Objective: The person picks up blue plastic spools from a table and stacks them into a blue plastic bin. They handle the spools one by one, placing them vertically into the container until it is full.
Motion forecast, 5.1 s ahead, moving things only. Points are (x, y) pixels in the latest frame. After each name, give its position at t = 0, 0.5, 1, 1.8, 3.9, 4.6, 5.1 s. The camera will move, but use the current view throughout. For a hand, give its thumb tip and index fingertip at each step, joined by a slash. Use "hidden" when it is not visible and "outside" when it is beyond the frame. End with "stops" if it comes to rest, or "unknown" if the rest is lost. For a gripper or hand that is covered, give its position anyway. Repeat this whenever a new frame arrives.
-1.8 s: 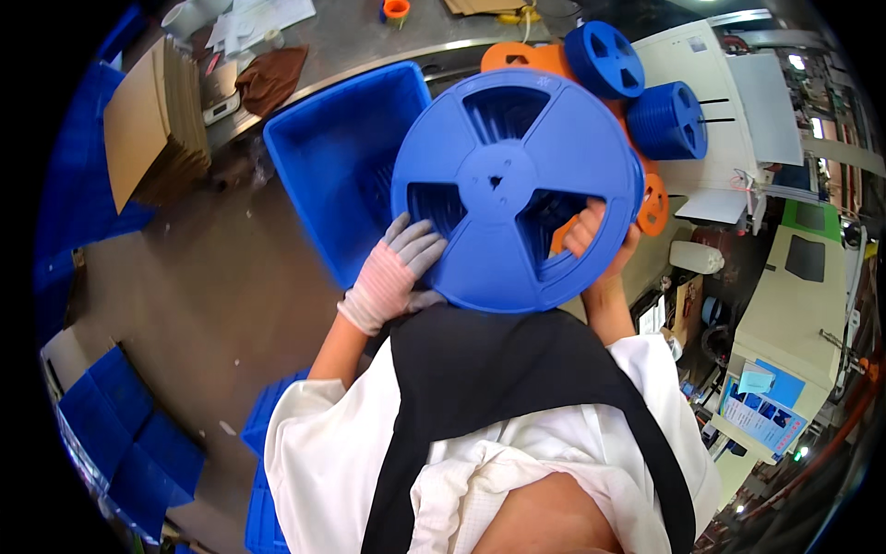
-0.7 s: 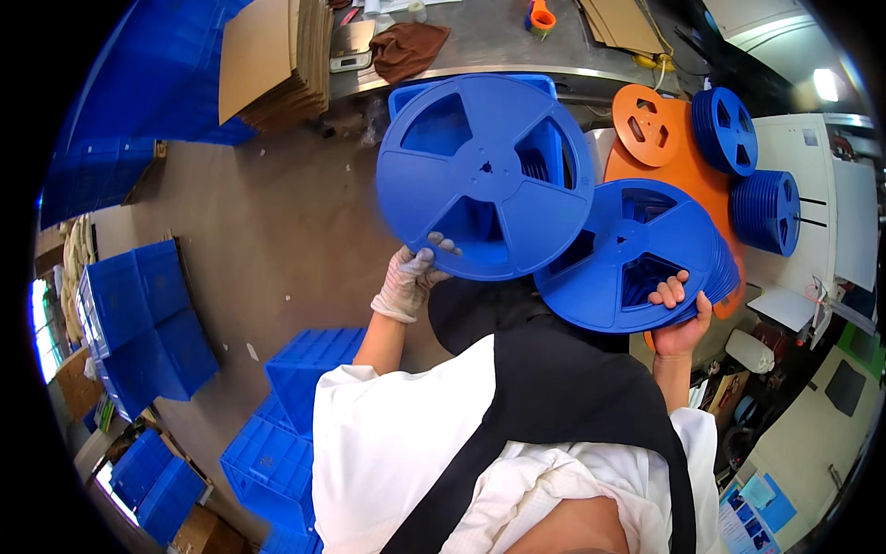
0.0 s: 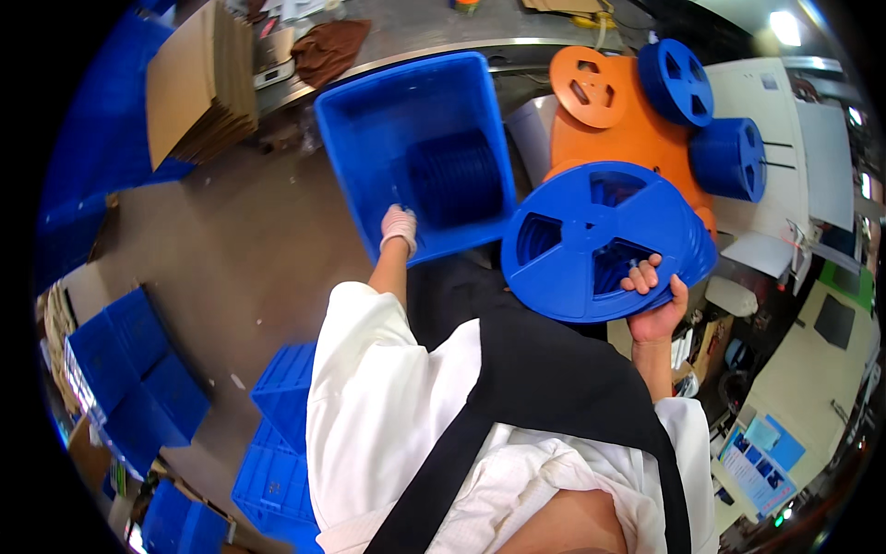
stack of blue plastic spools: (606, 240) (602, 227) (591, 217) (597, 226) (609, 233) (618, 242) (622, 265)
blue plastic spool: (597, 240) (596, 226) (589, 215) (595, 225) hidden hidden hidden
blue plastic spool: hidden hidden hidden hidden (608, 232) (616, 239) (493, 176)
left hand: (406, 209)/(399, 210) (418, 202)/(408, 190) (595, 255)/(617, 208) (488, 251)/(510, 237) (596, 282)/(630, 242) (510, 272)/(533, 256) (443, 248)/(445, 235)
right hand: (675, 278)/(654, 258) (686, 282)/(665, 271) (692, 289)/(666, 284) (707, 263)/(682, 256) (704, 316)/(684, 315) (716, 293)/(697, 292) (688, 264)/(664, 246)

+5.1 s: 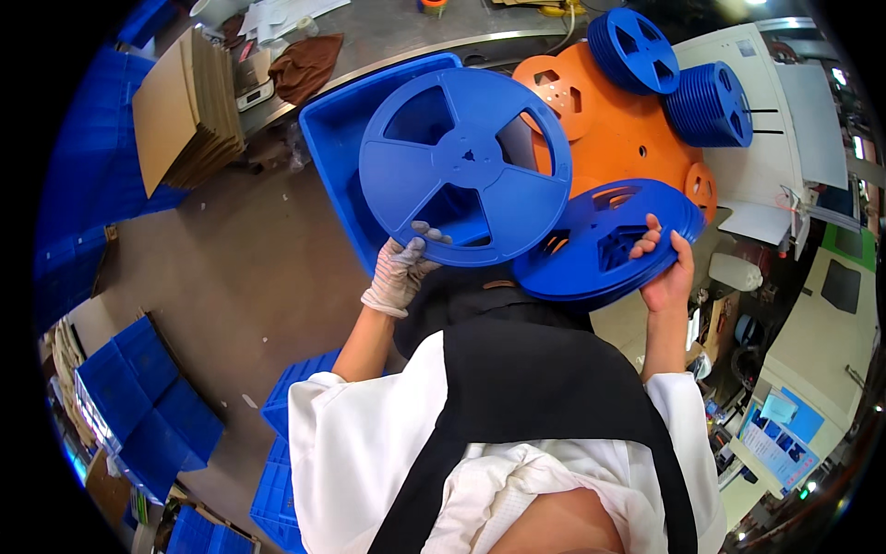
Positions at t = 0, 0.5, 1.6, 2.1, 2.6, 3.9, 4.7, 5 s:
stack of blue plastic spools: (606, 241) (612, 246) (603, 215) (605, 224) (599, 229) (621, 245) (614, 205) (590, 213)
blue plastic spool: (465, 165) (432, 176) hidden hidden hidden hidden hidden hidden
blue plastic spool: (602, 237) (607, 243) (602, 215) (603, 222) (584, 220) (442, 163) hidden hidden
blue plastic spool: hidden hidden hidden hidden hidden (615, 244) (614, 205) (589, 212)
left hand: (422, 240)/(424, 228) (419, 228)/(419, 220) (559, 211)/(564, 160) (503, 255)/(514, 210) (478, 254)/(494, 239) (440, 197)/(439, 193) (468, 173)/(451, 143) (616, 274)/(642, 232)
right hand: (674, 232)/(648, 216) (673, 251)/(654, 238) (705, 303)/(683, 306) (705, 291)/(683, 292) (697, 237)/(645, 203) (680, 263)/(666, 253) (721, 294)/(697, 299) (697, 289)/(672, 298)

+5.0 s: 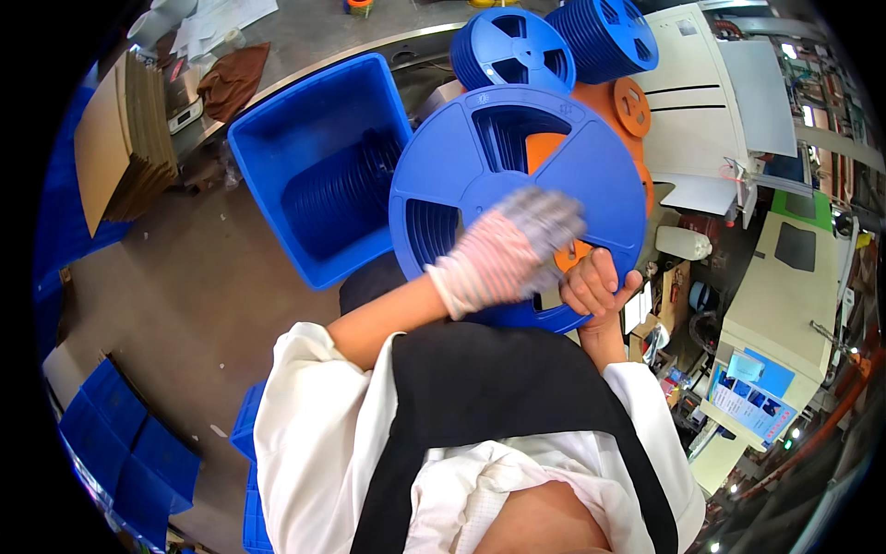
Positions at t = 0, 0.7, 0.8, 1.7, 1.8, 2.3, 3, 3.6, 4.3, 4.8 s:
stack of blue plastic spools: (519, 208) (535, 206) (555, 210) (565, 218) (568, 219) (582, 219) (543, 183) (499, 220) (472, 187) (323, 216)
blue plastic spool: (518, 206) (529, 203) (476, 178) (375, 167) (356, 177) (390, 146) hidden hidden hidden hidden
left hand: (551, 268)/(575, 223) (422, 261)/(444, 241) (403, 257)/(411, 235) (360, 242)/(358, 231) (355, 234)/(353, 226) (401, 180)/(396, 174) (364, 210)/(347, 200) (433, 206)/(416, 172) (447, 226)/(414, 178) (306, 249)/(365, 197)
right hand: (640, 275)/(614, 286) (649, 229)/(609, 227) (620, 210)/(569, 197) (629, 210)/(609, 221) (627, 216)/(608, 226) (630, 231)/(612, 240) (659, 219)/(625, 232) (627, 247)/(596, 271) (518, 263)/(492, 250) (643, 213)/(610, 209)

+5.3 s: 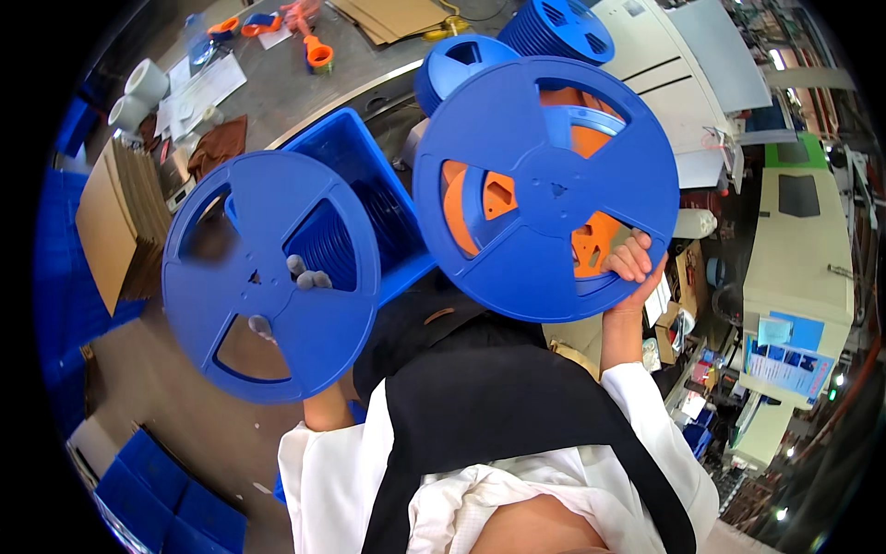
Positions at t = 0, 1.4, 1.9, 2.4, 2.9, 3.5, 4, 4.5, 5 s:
stack of blue plastic spools: (270, 277) (346, 236) (292, 257) (266, 282) (399, 236) (436, 249) (430, 249) (404, 241) (347, 254)
blue plastic spool: (547, 188) (347, 234) (295, 256) (267, 279) hidden hidden hidden hidden hidden
blue plastic spool: hidden (519, 184) (536, 168) (519, 168) (408, 236) (439, 248) (432, 248) (405, 237) (382, 150)
left hand: (262, 327)/(290, 264) (360, 267)/(396, 231) (291, 303)/(331, 254) (267, 315)/(293, 258) (390, 262)/(421, 238) (430, 276)/(464, 261) (430, 281)/(465, 265) (402, 278)/(432, 255) (379, 251)/(389, 233)
right hand: (666, 245)/(648, 243) (560, 205)/(556, 206) (647, 204)/(619, 206) (631, 208)/(618, 211) (567, 202)/(564, 189) (416, 359)/(402, 258) (473, 303)/(467, 225) (522, 240)/(520, 236) (441, 275)/(437, 245)

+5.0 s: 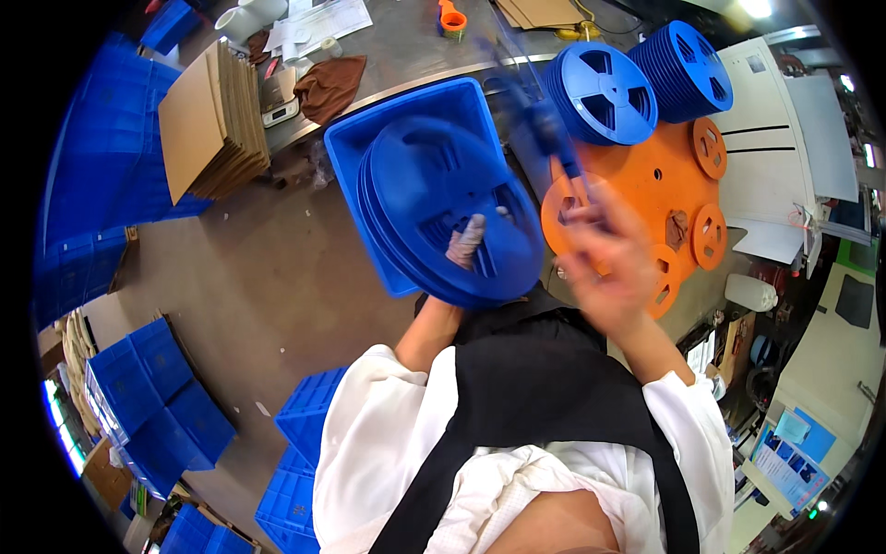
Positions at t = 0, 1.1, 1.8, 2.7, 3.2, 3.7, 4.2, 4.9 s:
stack of blue plastic spools: (450, 212) (381, 295) (410, 322) (399, 227) (407, 217) stops
stack of blue plastic spools: (601, 93) (601, 93) (601, 93) (601, 93) (601, 93) (601, 93) (602, 96) (578, 166)
blue plastic spool: (611, 93) (611, 93) (611, 93) (611, 93) (611, 93) (611, 93) (609, 93) (576, 164)
left hand: (484, 219)/(494, 206) (390, 311)/(408, 294) (418, 322)/(428, 316) (408, 231)/(385, 229) (397, 236)/(397, 243) (424, 261)/(414, 265) (451, 288)/(449, 287) (419, 223)/(409, 212)
right hand: (558, 258)/(569, 229) (509, 230)/(502, 218) (393, 224)/(378, 216) (455, 239)/(448, 236) (479, 201)/(475, 175) (505, 236)/(502, 208) (560, 135)/(570, 120) (676, 177)/(658, 171)

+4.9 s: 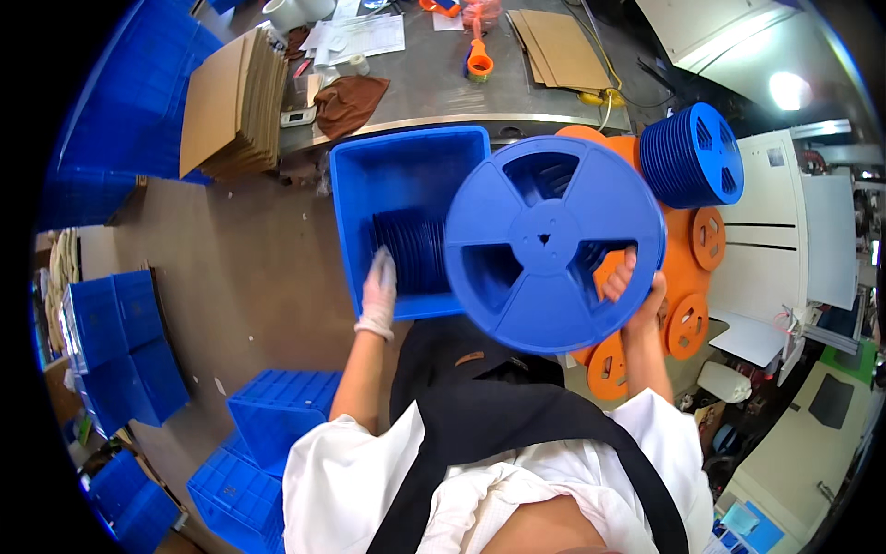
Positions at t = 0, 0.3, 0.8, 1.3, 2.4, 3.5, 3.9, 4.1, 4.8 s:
stack of blue plastic spools: (555, 244) (472, 284) (477, 293) (487, 301) (511, 308) (512, 307) (500, 289) (507, 294) (506, 300)
blue plastic spool: (551, 242) (471, 283) (475, 290) (467, 303) (320, 260) hidden hidden hidden hidden
left hand: (394, 262)/(389, 248) (487, 341)/(491, 281) (370, 318)/(378, 289) (382, 335)/(401, 323) (340, 316)/(336, 301) (389, 268)/(370, 246) (488, 316)/(490, 262) (495, 321)/(506, 275) (434, 359)/(452, 325)
right hand: (647, 276)/(631, 266) (585, 347)/(562, 335) (575, 361)/(554, 347) (589, 327)/(546, 308) (598, 330)/(571, 320) (604, 345)/(576, 341) (601, 353)/(574, 354) stops

